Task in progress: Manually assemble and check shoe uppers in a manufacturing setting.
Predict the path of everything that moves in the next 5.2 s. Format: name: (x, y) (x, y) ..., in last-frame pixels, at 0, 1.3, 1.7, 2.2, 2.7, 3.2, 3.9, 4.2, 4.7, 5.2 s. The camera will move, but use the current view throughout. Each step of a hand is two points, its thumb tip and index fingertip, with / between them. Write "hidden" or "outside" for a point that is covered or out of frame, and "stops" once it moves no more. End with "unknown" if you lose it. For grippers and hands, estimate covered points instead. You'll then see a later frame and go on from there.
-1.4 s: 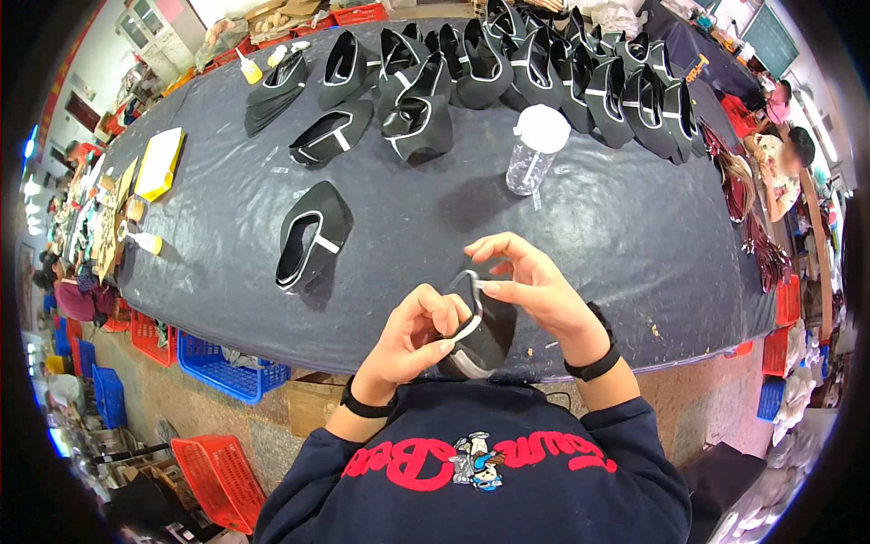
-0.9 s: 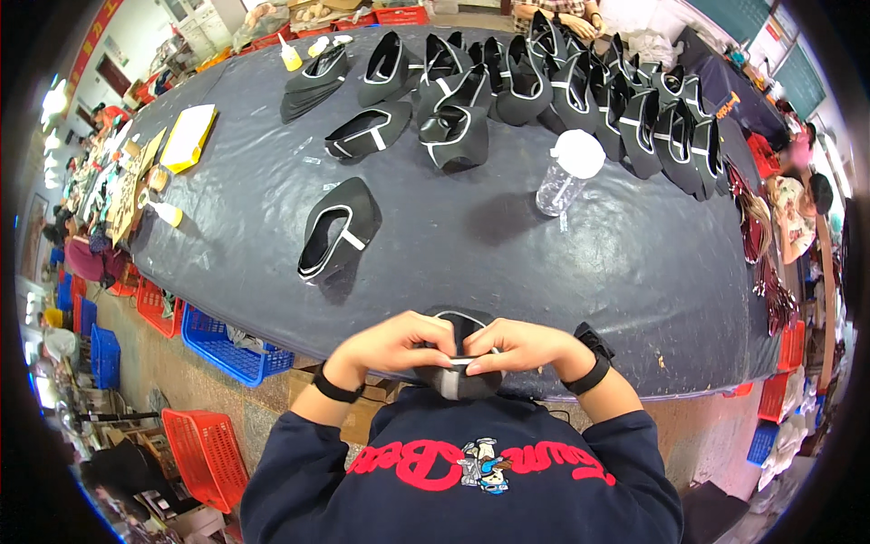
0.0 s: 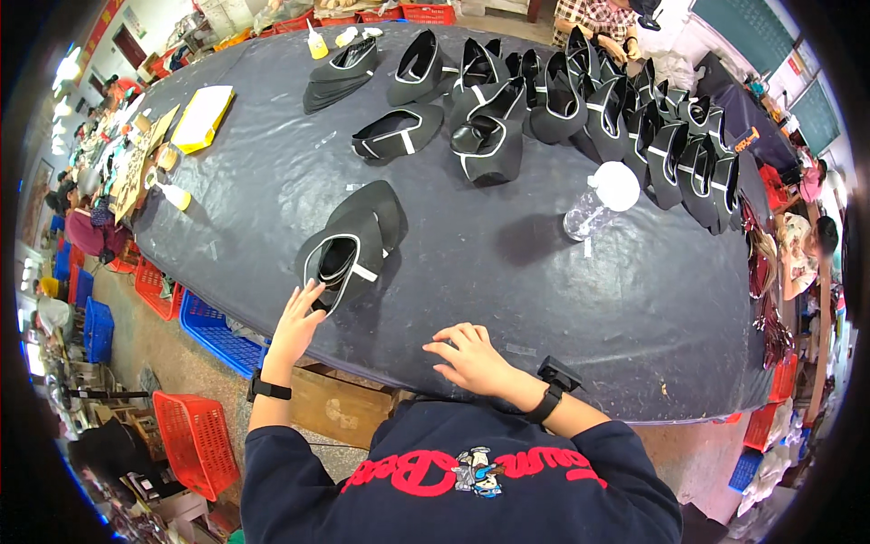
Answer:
black shoe upper with white trim: (343, 258) (364, 231) stops
black shoe upper with white trim: (487, 150) (490, 156) (544, 290) (527, 297) (529, 339) (562, 344) (545, 286) (500, 292) (552, 328) (544, 332)
left hand: (319, 319)/(321, 316) (504, 195)/(485, 179) (496, 218)/(525, 238) (510, 271)/(491, 293) (527, 339)/(533, 322) (545, 371)/(549, 358) (518, 272)/(539, 286) (529, 280)/(512, 313) (516, 272)/(540, 288) (537, 315)/(523, 275)
right hand: (442, 368)/(430, 347) (492, 377)/(493, 362) (534, 293)/(536, 288) (529, 304)/(520, 298) (536, 346)/(554, 331) (582, 358)/(583, 343) (531, 351)/(527, 352) (544, 341)/(543, 340) (566, 328)/(572, 323) (570, 326)/(575, 312)

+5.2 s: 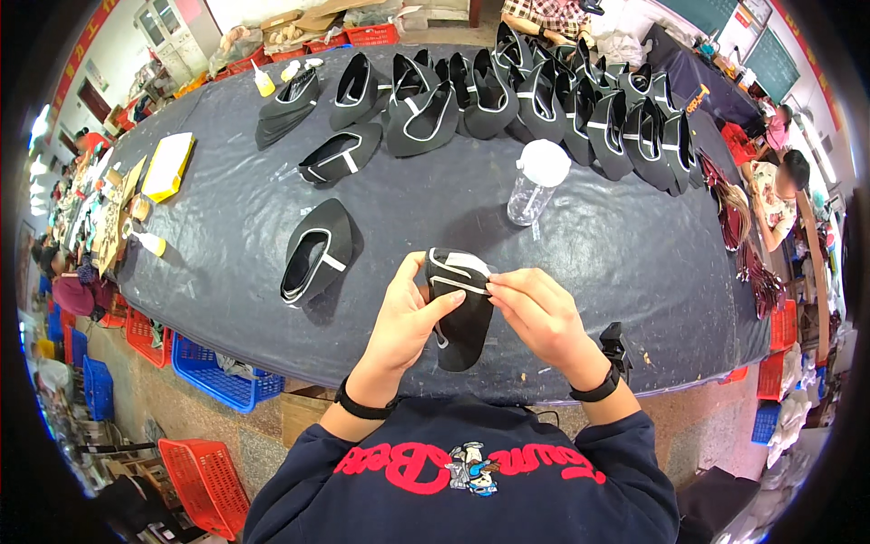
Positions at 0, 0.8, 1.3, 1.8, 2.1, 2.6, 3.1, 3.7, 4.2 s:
black shoe upper with white trim: (459, 307) (467, 327) (468, 333) (472, 335) (461, 319) (478, 345) (469, 334) (460, 338) (462, 339)
left hand: (462, 295)/(445, 260) (448, 295)/(457, 275) (452, 302)/(462, 284) (458, 305)/(469, 285) (473, 326)/(473, 326) (473, 309)/(478, 326) (451, 298)/(460, 292) (454, 313)/(453, 298) (450, 305)/(456, 301)
right hand: (500, 302)/(498, 287) (507, 313)/(505, 298) (510, 320)/(505, 305) (509, 321)/(510, 309) (516, 299)/(516, 292) (500, 278)/(499, 272) (488, 317)/(495, 303) (471, 310)/(476, 309) (488, 294)/(476, 277)

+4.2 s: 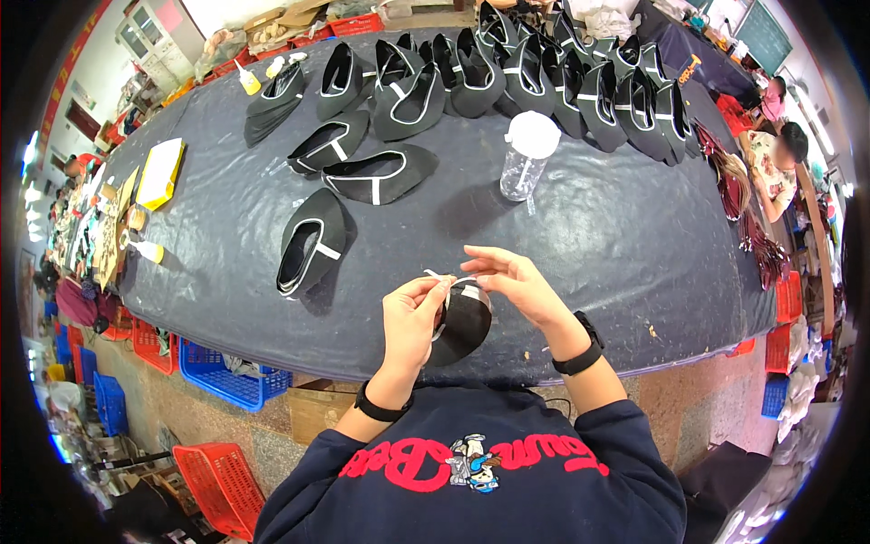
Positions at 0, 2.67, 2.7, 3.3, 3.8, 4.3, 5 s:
black shoe upper with white trim: (458, 320) (469, 304) (465, 304) (459, 312) (470, 356) (391, 330) (295, 273)
left hand: (443, 284)/(450, 280) (473, 330)/(457, 320) (472, 336)/(457, 327) (458, 356)/(438, 342) (450, 336)/(448, 334) (363, 350)/(353, 336) (298, 328)/(250, 304)
right hand: (482, 271)/(469, 255) (477, 303)/(475, 301) (475, 310)/(474, 306) (479, 310)/(480, 306) (454, 341)/(465, 348) (425, 314)/(419, 305) (410, 356)/(407, 350)

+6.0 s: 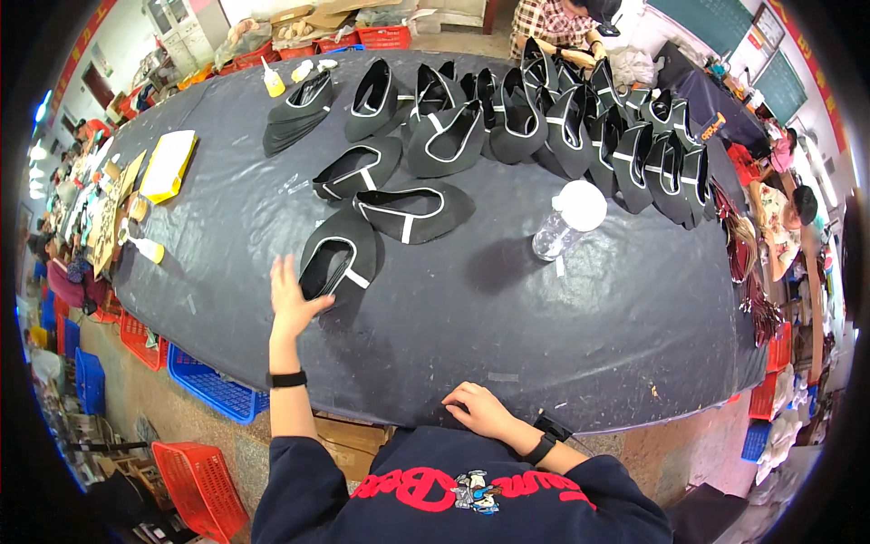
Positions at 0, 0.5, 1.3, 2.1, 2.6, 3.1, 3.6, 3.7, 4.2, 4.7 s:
black shoe upper with white trim: (412, 212) (435, 202) (492, 333) (562, 341) (501, 393) (502, 360) (476, 324) (480, 325) (470, 336) (469, 326)
left hand: (326, 301)/(288, 256) (425, 203)/(410, 199) (512, 417)/(524, 380) (506, 460)/(524, 358) (517, 428)/(527, 382) (525, 425)/(528, 399) (477, 340)/(495, 346) (471, 327)/(492, 340) (471, 319)/(469, 348) (492, 330)/(483, 345)
right hand: (449, 411)/(446, 404) (477, 378)/(475, 374) (542, 400)/(545, 372) (667, 300)/(556, 289) (574, 374)/(581, 364) (559, 412)/(553, 393) (522, 380)/(528, 370) (516, 384)/(518, 378) (498, 375)/(497, 376) (512, 374)/(512, 377)

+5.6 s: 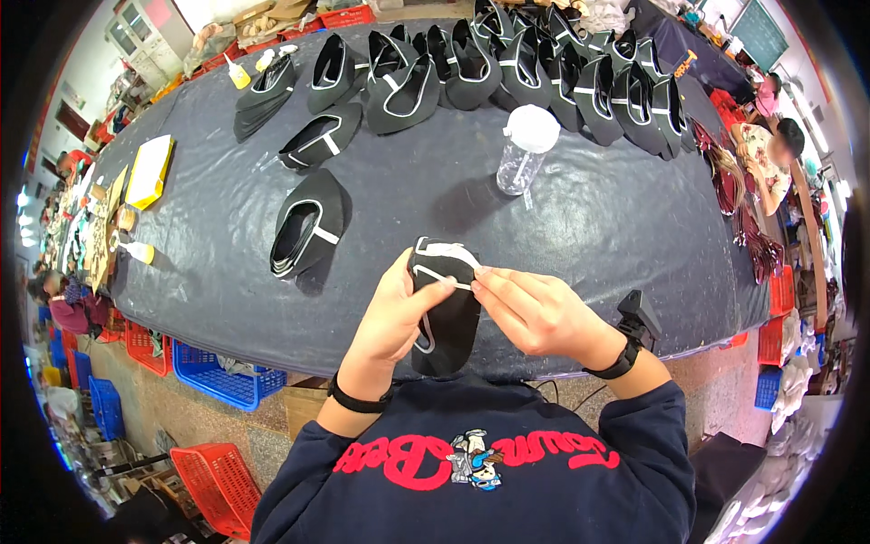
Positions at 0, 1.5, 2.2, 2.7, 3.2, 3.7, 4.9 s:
black shoe upper with white trim: (444, 305) (465, 294) (455, 295) (455, 267) (456, 269) (459, 265) (472, 288)
left hand: (453, 281)/(449, 252) (461, 292)/(461, 269) (440, 268)/(443, 261) (430, 229)/(435, 227) (428, 224)/(432, 223) (421, 221)/(431, 219) (470, 326)/(463, 291)
right hand: (498, 305)/(487, 287) (489, 280)/(492, 277) (477, 269)/(472, 256) (467, 281)/(464, 263) (469, 285)/(465, 266) (472, 290)/(461, 264) (476, 280)/(476, 281)

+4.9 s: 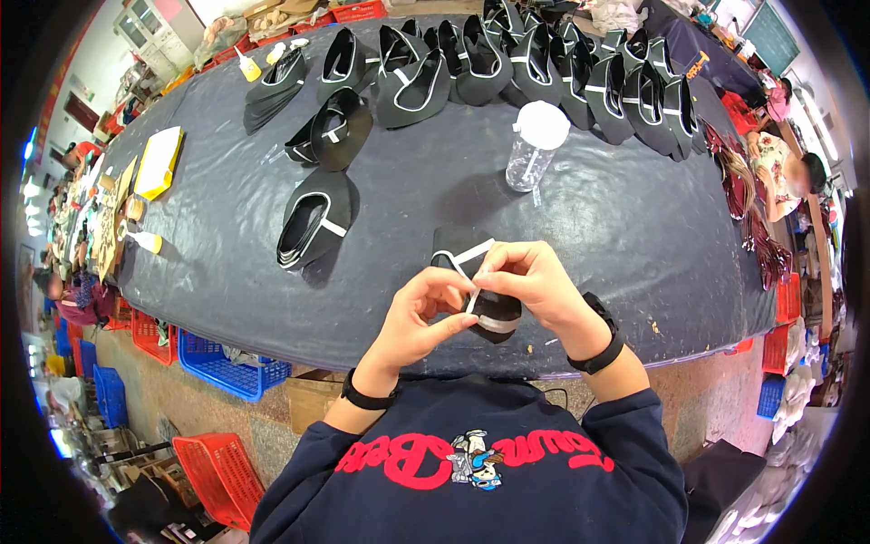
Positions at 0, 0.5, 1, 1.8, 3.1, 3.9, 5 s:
black shoe upper with white trim: (476, 283) (460, 279) (477, 321) (486, 340) (433, 368) (303, 242) (311, 220)
left hand: (473, 321)/(467, 285) (456, 348)/(457, 314) (461, 331)/(455, 306) (455, 329)/(454, 309) (420, 409)/(405, 398) (284, 294)/(287, 287) (307, 257)/(287, 271)
right hand: (480, 275)/(480, 276) (474, 306)/(478, 301) (488, 282)/(490, 259) (459, 330)/(478, 333) (463, 396)/(470, 387) (431, 346)/(425, 336) (454, 355)/(454, 351)

